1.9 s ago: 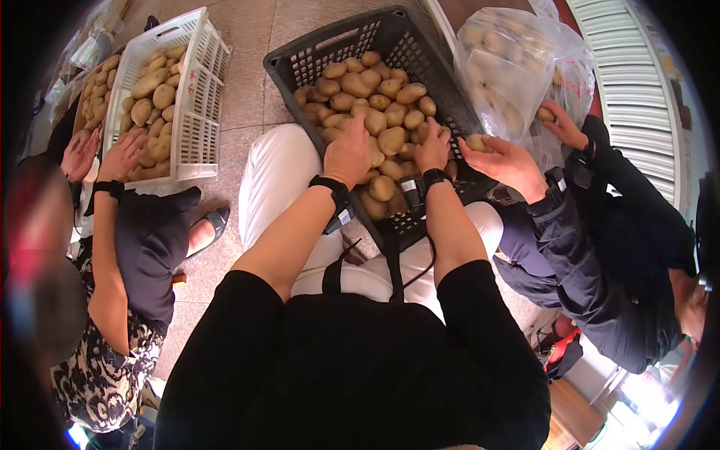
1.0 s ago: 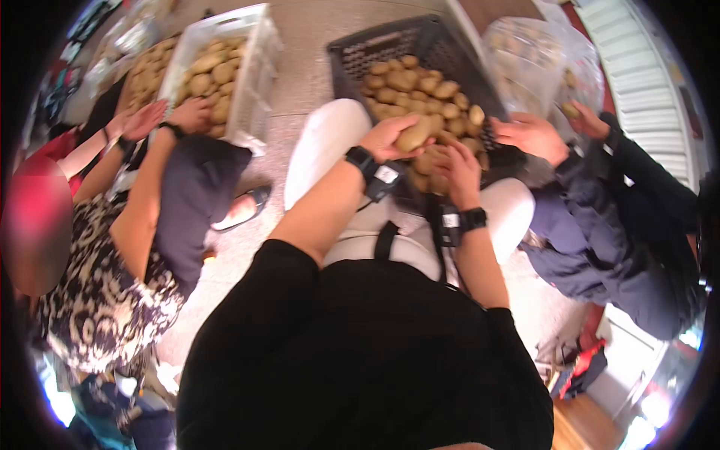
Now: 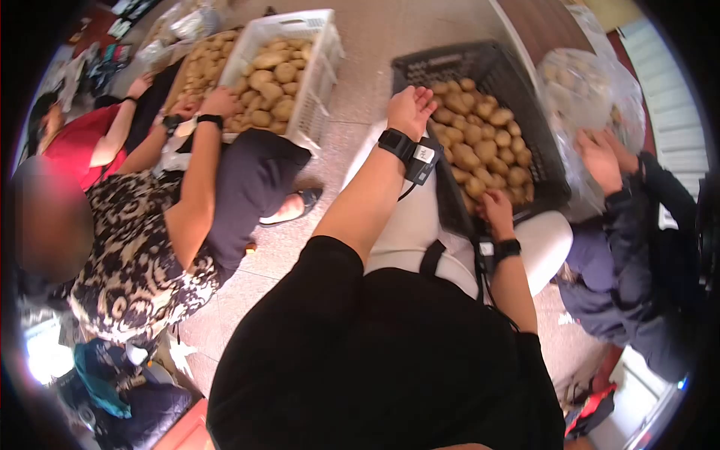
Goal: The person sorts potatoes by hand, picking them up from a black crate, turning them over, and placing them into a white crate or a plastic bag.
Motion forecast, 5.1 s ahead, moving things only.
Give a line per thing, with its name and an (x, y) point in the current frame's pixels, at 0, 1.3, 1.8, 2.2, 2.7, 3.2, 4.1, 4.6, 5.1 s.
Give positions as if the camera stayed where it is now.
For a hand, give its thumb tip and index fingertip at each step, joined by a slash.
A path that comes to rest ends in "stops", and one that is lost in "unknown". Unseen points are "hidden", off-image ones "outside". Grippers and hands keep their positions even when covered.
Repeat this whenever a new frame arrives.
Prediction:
round tan potato: hidden (481, 154) (323, 105) (290, 95) hidden hidden hidden hidden hidden
tan potato: hidden hidden hidden hidden hidden (472, 190) (371, 99) (289, 85) hidden
left hand: (415, 92)/(419, 93) (476, 136)/(482, 141) (306, 103)/(317, 96) (284, 101)/(292, 93) (447, 119)/(456, 127) (471, 151)/(471, 160) (355, 84)/(367, 87) (279, 95)/(285, 92) (459, 125)/(463, 128)
right hand: (484, 195)/(482, 192) (495, 179)/(489, 181) (477, 187)/(475, 188) (478, 191)/(476, 192) (467, 206)/(470, 188) (470, 193)/(480, 185) (478, 197)/(486, 184) (472, 205)/(476, 187) (473, 205)/(476, 188)

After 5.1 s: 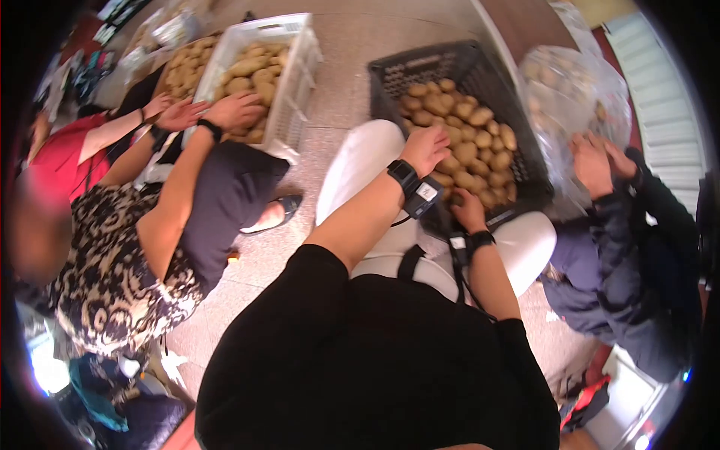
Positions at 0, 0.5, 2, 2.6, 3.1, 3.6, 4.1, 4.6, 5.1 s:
tan potato: hidden (459, 195) (336, 95) hidden hidden hidden hidden hidden hidden
large oblong potato: hidden hidden (463, 178) (466, 180) (449, 157) (455, 160) (474, 182) (382, 85) (260, 103)
left hand: (434, 126)/(439, 129) (459, 162)/(459, 164) (328, 86)/(327, 83) (399, 109)/(402, 108) (424, 128)/(430, 133) (422, 124)/(429, 132) (471, 174)/(470, 166) (366, 94)/(377, 98) (269, 111)/(271, 106)
right hand: (453, 208)/(456, 190) (455, 207)/(467, 194) (454, 184)/(454, 181) (460, 189)/(463, 186) (454, 173)/(461, 154) (464, 160)/(458, 154) (490, 178)/(476, 190) (480, 182)/(471, 188) (475, 185)/(470, 189)

